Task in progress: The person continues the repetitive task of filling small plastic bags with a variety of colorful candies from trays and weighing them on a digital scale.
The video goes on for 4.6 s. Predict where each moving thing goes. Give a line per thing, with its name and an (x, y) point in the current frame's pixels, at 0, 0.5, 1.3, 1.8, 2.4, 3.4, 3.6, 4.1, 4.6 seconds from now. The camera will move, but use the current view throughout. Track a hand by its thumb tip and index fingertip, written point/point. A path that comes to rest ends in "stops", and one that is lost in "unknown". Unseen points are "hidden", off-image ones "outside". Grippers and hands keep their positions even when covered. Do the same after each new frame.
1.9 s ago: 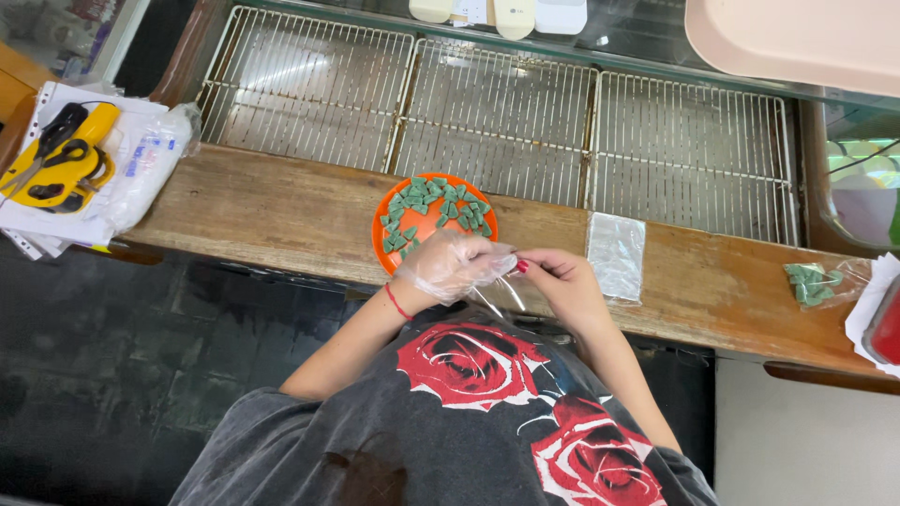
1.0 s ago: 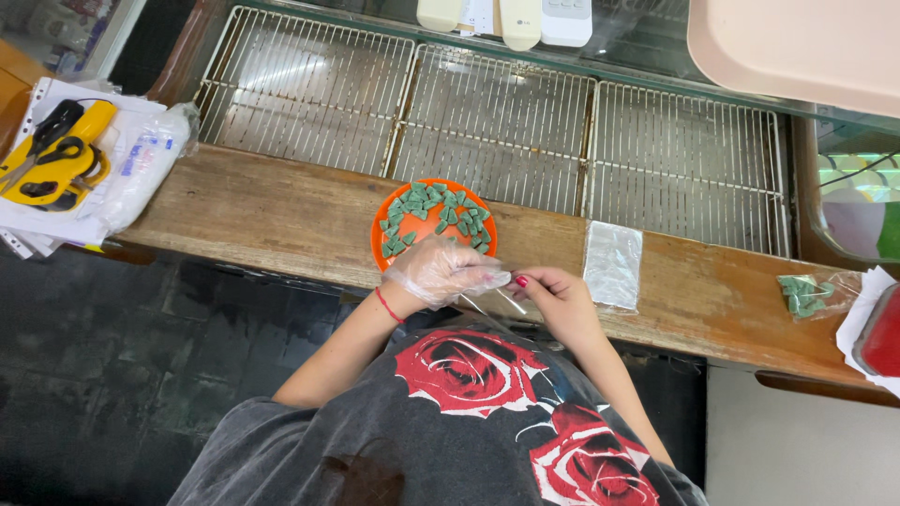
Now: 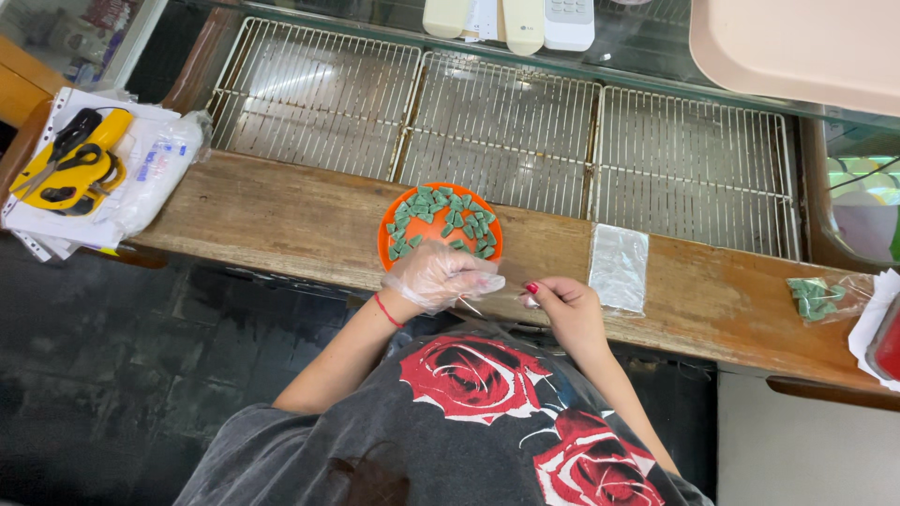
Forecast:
small clear plastic bag: (503, 298) (510, 300) (514, 292) (527, 249) (541, 245) (558, 266) (548, 279) (511, 249) (497, 270)
left hand: (496, 292)/(500, 280) (496, 299)/(495, 285) (495, 321)/(492, 308) (478, 212)/(481, 214) (502, 256)/(504, 197) (538, 260)/(494, 267) (533, 269)/(505, 273) (503, 230)/(497, 234) (502, 229)/(491, 229)
right hand: (531, 291)/(526, 295) (533, 296)/(531, 292) (543, 287)/(541, 287) (546, 289)/(575, 211) (576, 228)/(569, 227) (549, 249)/(553, 242) (539, 261)/(565, 272) (524, 265)/(529, 243) (522, 275)/(521, 273)

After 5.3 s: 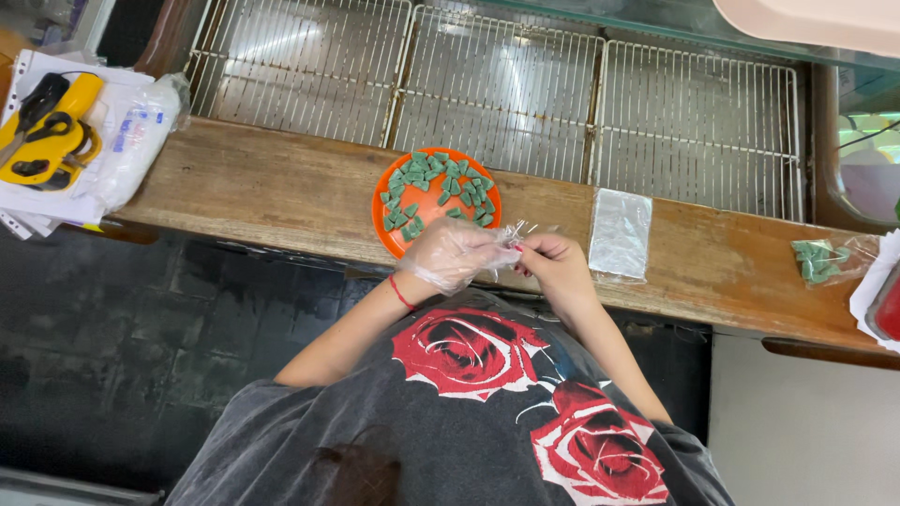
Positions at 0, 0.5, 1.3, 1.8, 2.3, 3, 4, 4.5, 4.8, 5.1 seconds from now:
small clear plastic bag: (515, 242) (504, 246) (489, 271) (484, 263) (492, 260) (532, 263) (518, 250) (521, 237) (531, 235) (548, 247)
left hand: (506, 261)/(500, 256) (499, 267)/(492, 263) (501, 287)/(498, 271) (484, 283)/(470, 280) (493, 277)/(491, 273) (490, 237)/(472, 166) (497, 242)/(491, 214) (503, 239)/(497, 213) (493, 246)/(486, 224) (493, 245)/(480, 232)
right hand: (513, 256)/(514, 261) (519, 255)/(521, 260) (494, 281)/(496, 281) (488, 287)/(492, 287) (503, 285)/(508, 287) (553, 264)/(556, 283) (542, 260)/(540, 274) (548, 252)/(548, 263) (557, 242)/(558, 250) (571, 245)/(573, 253)

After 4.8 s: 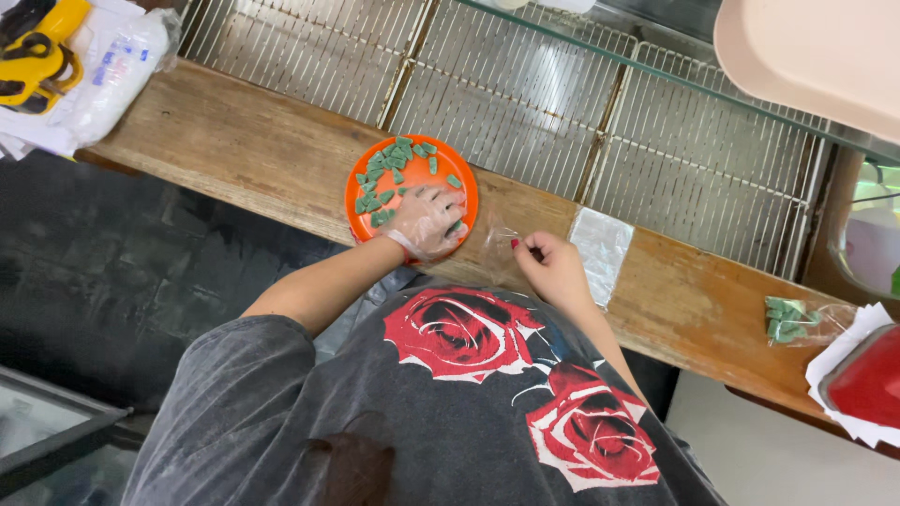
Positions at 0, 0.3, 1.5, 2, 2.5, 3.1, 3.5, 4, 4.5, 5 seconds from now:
small clear plastic bag: (498, 245) (514, 258) (471, 217) (447, 219) (443, 216) (446, 206) (436, 200) (435, 185) (432, 195) (399, 205)
handful of green candies: hidden hidden hidden hidden hidden (414, 162) (394, 184) (402, 208) (389, 208) (371, 194)
left hand: (463, 245)/(461, 221) (463, 244)/(453, 228) (440, 159)/(440, 165) (451, 184)/(435, 191) (447, 212)/(436, 211) (417, 138)/(417, 147) (400, 156)/(416, 160) (423, 205)/(437, 201) (411, 194)/(423, 192) (393, 227)/(393, 220)
right hand: (522, 257)/(522, 265) (537, 261)/(538, 269) (495, 227)/(493, 236) (467, 222)/(465, 236) (461, 229)/(458, 238) (467, 218)/(464, 228) (456, 205)/(454, 215) (444, 201)/(443, 214) (419, 205)/(414, 216) (414, 195)/(408, 211)

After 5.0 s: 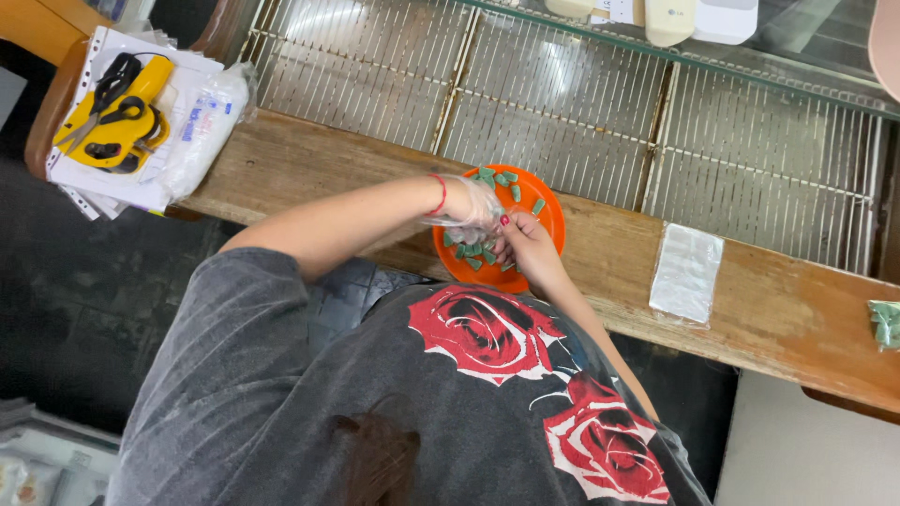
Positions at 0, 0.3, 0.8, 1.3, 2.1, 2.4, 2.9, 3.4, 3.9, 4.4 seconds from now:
small clear plastic bag: (495, 236) (495, 226) (493, 225) (496, 219) (500, 215) (502, 213) (509, 206) (508, 214) (511, 215) (511, 223)
handful of green candies: (471, 228) (472, 208) (476, 202) (484, 204) (500, 193) (497, 207) (503, 198) (498, 213) (500, 214) (504, 224)
left hand: (499, 259)/(492, 251) (500, 236)/(491, 231) (509, 216)/(492, 223) (513, 214)/(499, 225) (542, 130)/(542, 120) (543, 154)/(543, 146) (509, 194)/(525, 179) (528, 208)/(514, 224) (529, 209)/(521, 224) (533, 192)/(536, 207)
right hand: (506, 225)/(499, 241) (520, 215)/(511, 226) (524, 214)/(520, 228) (523, 210)/(520, 224) (527, 209)/(524, 223) (527, 208)/(524, 222) (541, 198)/(537, 210) (538, 204)/(536, 217) (542, 202)/(534, 216) (541, 210)/(531, 225)

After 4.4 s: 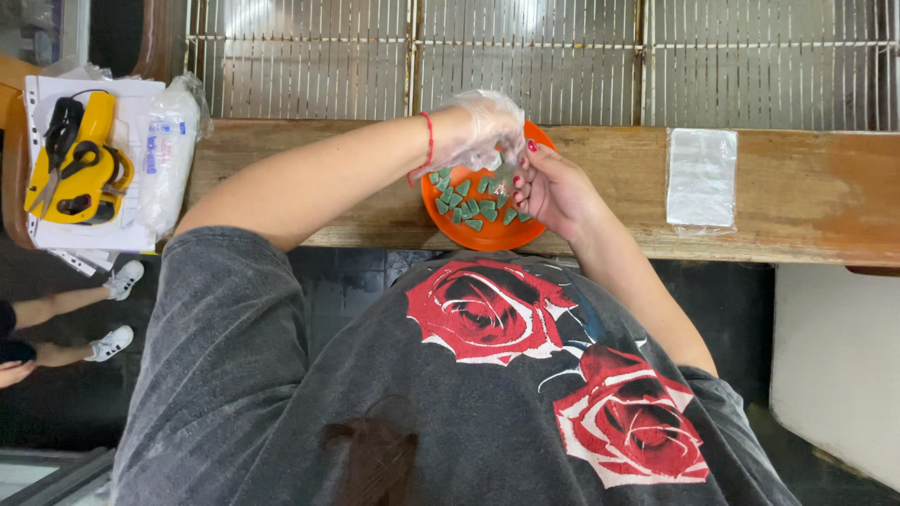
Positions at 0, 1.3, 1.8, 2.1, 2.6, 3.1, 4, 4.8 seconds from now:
small clear plastic bag: (503, 174) (499, 181) (493, 183) (503, 185) (506, 195) (521, 175) (668, 196) (821, 197)
handful of green candies: (496, 177) (490, 187) (485, 191) (492, 194) (491, 203) (518, 188) (662, 204) (796, 197)
left hand: (518, 135)/(525, 151) (512, 183)/(498, 188) (511, 196)/(528, 187) (505, 189)/(509, 193) (500, 204)/(494, 209) (493, 199)/(485, 196) (536, 156)/(548, 111) (593, 167)/(590, 160)
right hand: (532, 152)/(525, 171) (523, 159)/(518, 176) (518, 162)/(513, 181) (530, 162)/(524, 180) (512, 227)/(516, 195) (546, 184)/(540, 176) (717, 185)/(716, 190) outside

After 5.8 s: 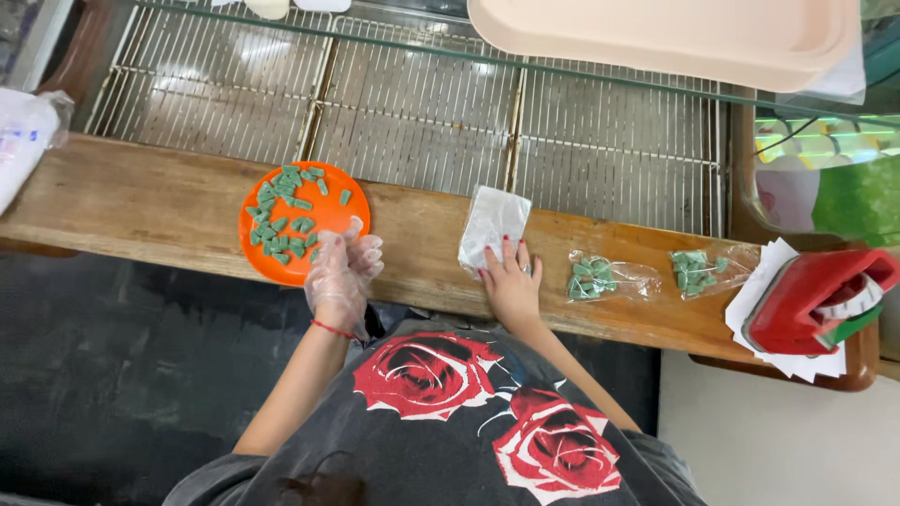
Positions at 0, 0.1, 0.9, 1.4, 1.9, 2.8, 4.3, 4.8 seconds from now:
small clear plastic bag: (495, 231) (495, 231) (488, 243) (456, 243) (363, 239) (377, 227) (367, 237) (373, 222)
left hand: (343, 240)/(357, 231) (349, 239)/(364, 230) (374, 251)/(388, 245) (432, 256)/(430, 229) (339, 235)/(338, 226) (369, 224)/(374, 218) (348, 230)/(351, 234) (314, 207)/(303, 193)
right hand: (483, 277)/(486, 254) (483, 280)/(485, 258) (488, 290)/(489, 286) (497, 228)/(482, 231) (427, 230)/(417, 230) (400, 246)/(393, 239) (399, 242)/(399, 241) (392, 245)/(395, 243)

